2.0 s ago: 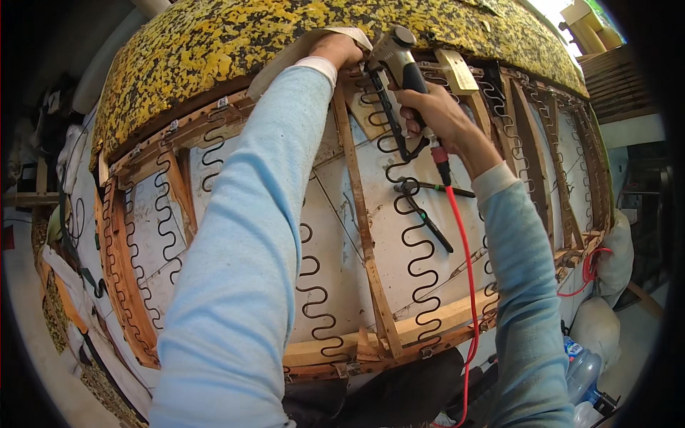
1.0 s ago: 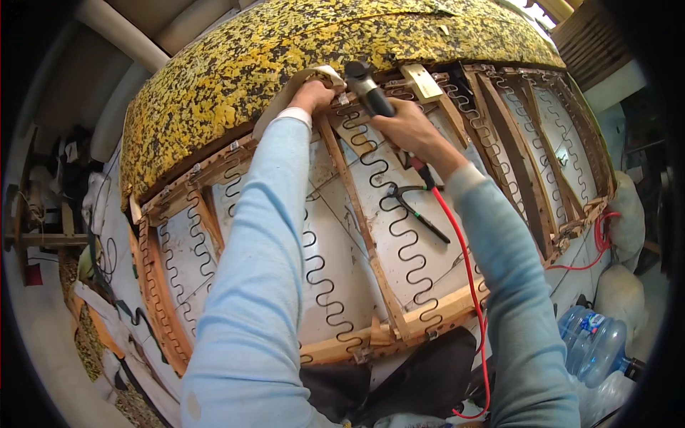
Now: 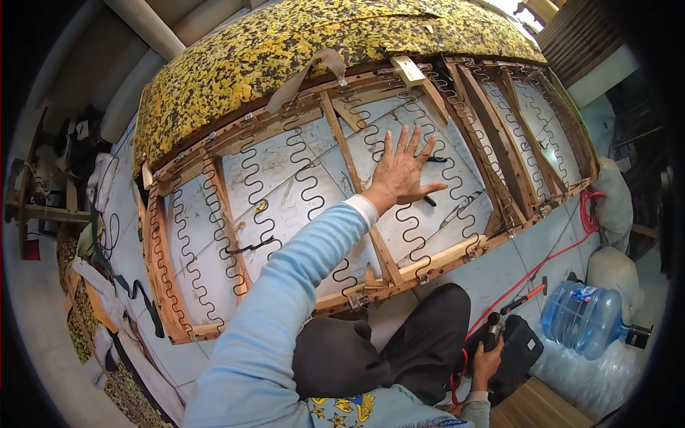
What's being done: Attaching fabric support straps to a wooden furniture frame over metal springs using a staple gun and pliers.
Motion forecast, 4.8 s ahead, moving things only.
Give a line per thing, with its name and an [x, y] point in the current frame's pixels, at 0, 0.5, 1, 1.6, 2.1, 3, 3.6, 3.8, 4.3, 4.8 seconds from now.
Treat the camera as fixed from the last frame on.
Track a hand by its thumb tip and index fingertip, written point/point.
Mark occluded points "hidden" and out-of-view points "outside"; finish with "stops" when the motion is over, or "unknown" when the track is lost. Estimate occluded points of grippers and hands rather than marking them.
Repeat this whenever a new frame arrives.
pneumatic staple gun: [491, 331] hidden hidden hidden hidden [481, 322] [483, 330] [481, 366] [469, 401] hidden
red air hose: [524, 280] [544, 265] [544, 265] [544, 265] [544, 265] [544, 265] [511, 295] [498, 317] [491, 307] [538, 284]
left hand: [442, 189]/[432, 137] [436, 173]/[423, 133] [424, 171]/[416, 140] [419, 173]/[410, 142] [420, 173]/[404, 136] [359, 201]/[334, 171] [351, 206]/[332, 188] [352, 206]/[333, 187] [351, 208]/[335, 192] [364, 208]/[345, 187]
right hand: [482, 343]/[501, 334] [486, 276]/[503, 263] [422, 171]/[435, 149] [422, 173]/[438, 142] [435, 174]/[460, 146] [483, 323]/[499, 320] [467, 345]/[487, 339] [465, 377]/[487, 371] [460, 397]/[476, 394] [478, 301]/[486, 292]

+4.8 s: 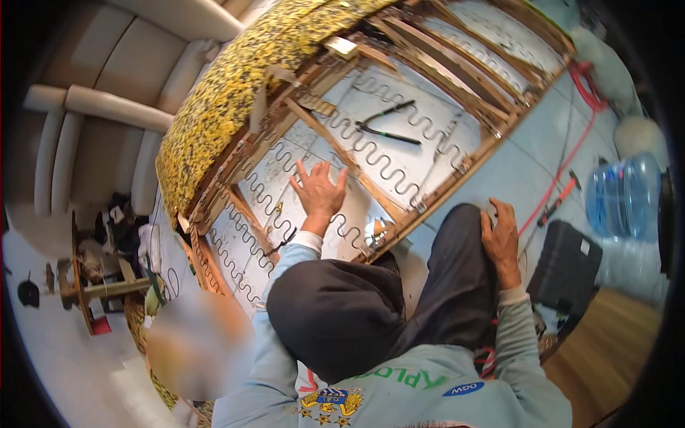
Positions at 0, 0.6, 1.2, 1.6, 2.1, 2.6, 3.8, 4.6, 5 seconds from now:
red air hose: [554, 184] [554, 184] [554, 184] [554, 184] [554, 184] [518, 232] [567, 148] stops
left hand: [345, 169]/[327, 160] [399, 150]/[387, 127] [376, 176]/[353, 142] [363, 192]/[355, 181] [356, 192]/[352, 194] [358, 193]/[350, 193] [343, 207]/[341, 186] [361, 355]/[338, 354] [357, 345]/[352, 351]
right hand: [490, 212]/[496, 200] [465, 127]/[464, 118] [505, 266]/[507, 262] [466, 344]/[467, 338] [459, 346]/[464, 334] [498, 352]/[502, 345] [507, 314]/[516, 307] [493, 216]/[496, 206] [488, 226]/[491, 219]

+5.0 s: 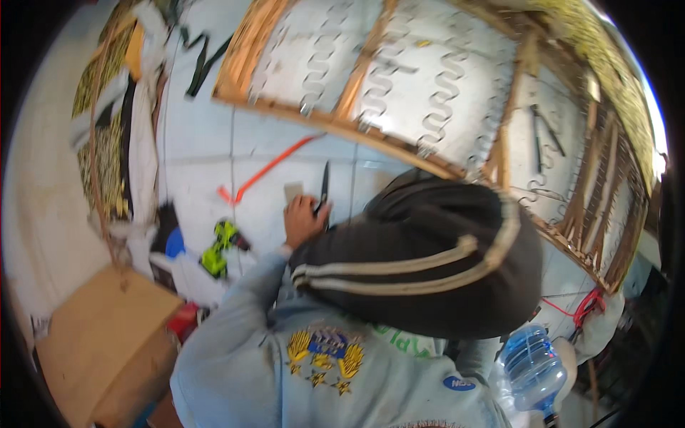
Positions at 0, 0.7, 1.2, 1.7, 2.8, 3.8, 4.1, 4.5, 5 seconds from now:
beige fabric strap: [536, 8] [536, 8] [536, 8] [523, 2] outside [330, 185] stops
black scissors: [323, 196] [481, 43] [599, 97] [575, 70] [582, 63] [486, 329] [475, 332] [450, 320] [436, 326]
left hand: [326, 207]/[314, 205] [488, 47]/[506, 68] [601, 91]/[600, 84] [559, 37]/[534, 16] [566, 15]/[553, 5] [235, 104]/[218, 113] [383, 91]/[363, 51] [461, 62]/[447, 24] [521, 26]/outside
right hand: [501, 262]/[505, 260] [544, 132]/[528, 102] [588, 109]/[598, 97] [577, 86]/[584, 76] [592, 85]/[590, 69] [488, 322]/[495, 332] [472, 328]/[483, 338] [435, 329]/[459, 327] [419, 333]/[440, 331]

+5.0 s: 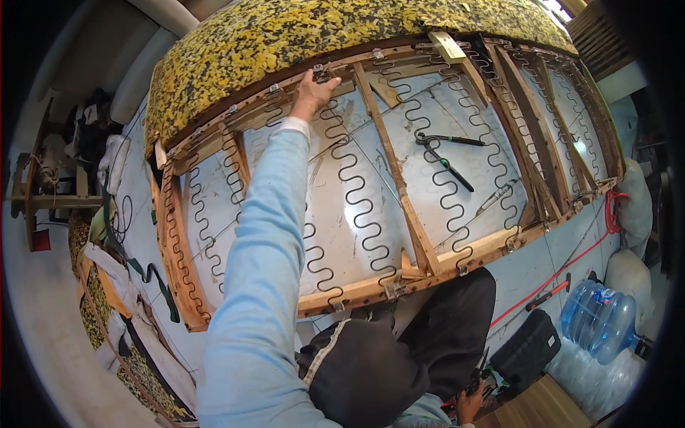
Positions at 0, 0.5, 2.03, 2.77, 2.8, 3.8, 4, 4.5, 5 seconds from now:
pliers with black and green handles: [443, 153] [443, 153] [443, 153] [446, 141] [446, 140] [480, 173] [423, 228] [544, 271] [508, 299]
left hand: [341, 80]/[307, 69] [330, 78]/[313, 66] [252, 317]/[237, 310] [251, 324]/[238, 323] [251, 325]/[238, 323] [257, 325]/[244, 319] [256, 323]/[244, 317] [255, 322]/[229, 328] [238, 303]/[240, 309]
right hand: [464, 391]/[483, 377] [470, 381]/[490, 368] [484, 194]/[483, 182] [449, 162]/[467, 131] [450, 163]/[467, 132] [474, 194]/[480, 181] [445, 242]/[445, 225] [529, 268]/[530, 263] [493, 300]/[502, 298]

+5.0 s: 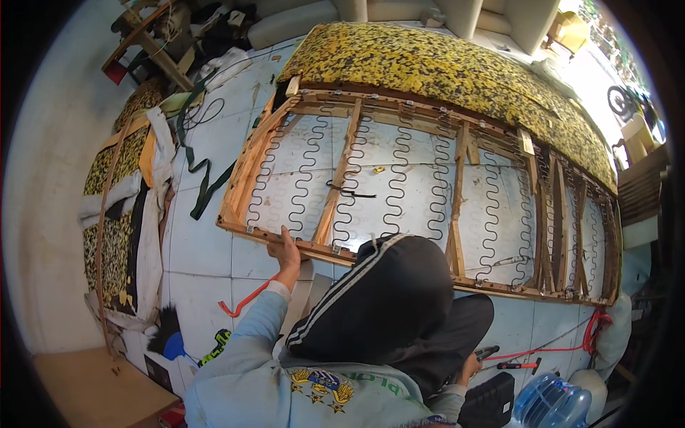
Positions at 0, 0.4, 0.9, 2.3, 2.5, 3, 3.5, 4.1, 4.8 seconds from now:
pliers with black and green handles: [485, 353] [494, 334] [501, 332] stops
left hand: [284, 226]/[272, 237] [282, 228]/[279, 233] [278, 226]/[278, 235] [311, 233]/[308, 239] [312, 234]/[308, 239] [313, 234]/[309, 238] [314, 232]/[309, 236] [314, 231]/[309, 234] [269, 219]/[283, 232]
right hand: [472, 349]/[478, 354] [484, 335]/[501, 338] [485, 309]/[495, 306] [485, 308]/[494, 305] [485, 308]/[494, 305] [485, 307]/[494, 305] [486, 308]/[494, 305] [485, 308]/[493, 305] [525, 279]/[516, 284]

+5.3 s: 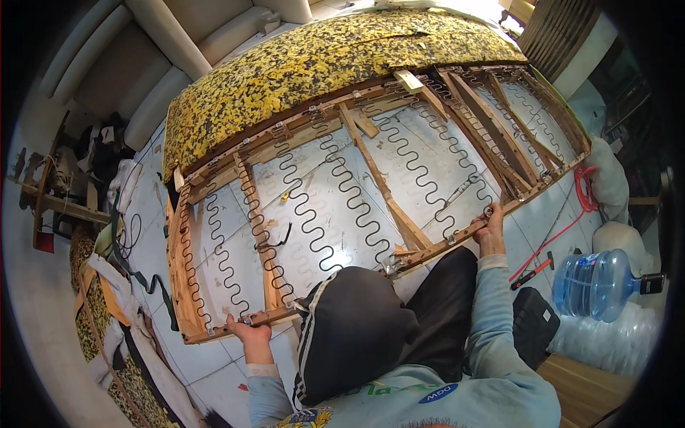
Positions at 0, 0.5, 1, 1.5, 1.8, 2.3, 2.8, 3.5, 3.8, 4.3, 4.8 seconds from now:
wooden sofa frame with springs and yellow foam: [369, 144] [364, 139] [346, 150] [342, 148] [342, 148] [345, 153] [350, 148] [360, 149] [373, 150] stops
left hand: [229, 311]/[241, 315] [228, 316]/[240, 323] [242, 318]/[251, 323] [236, 313]/[244, 317] [235, 310]/[243, 313] [237, 308]/[248, 310] [237, 305]/[246, 306] [229, 312]/[233, 311] [235, 310]/[237, 315] [229, 311]/[234, 317] [229, 300]/[239, 306]
right hand: [491, 200]/[488, 209] [498, 201]/[495, 211] [504, 202]/[498, 207] [499, 207]/[493, 210] [493, 209]/[489, 214] [486, 207]/[483, 213] [484, 204]/[479, 212] [487, 211]/[478, 216] [483, 212]/[474, 218] [486, 211]/[478, 221] [485, 213]/[479, 224]

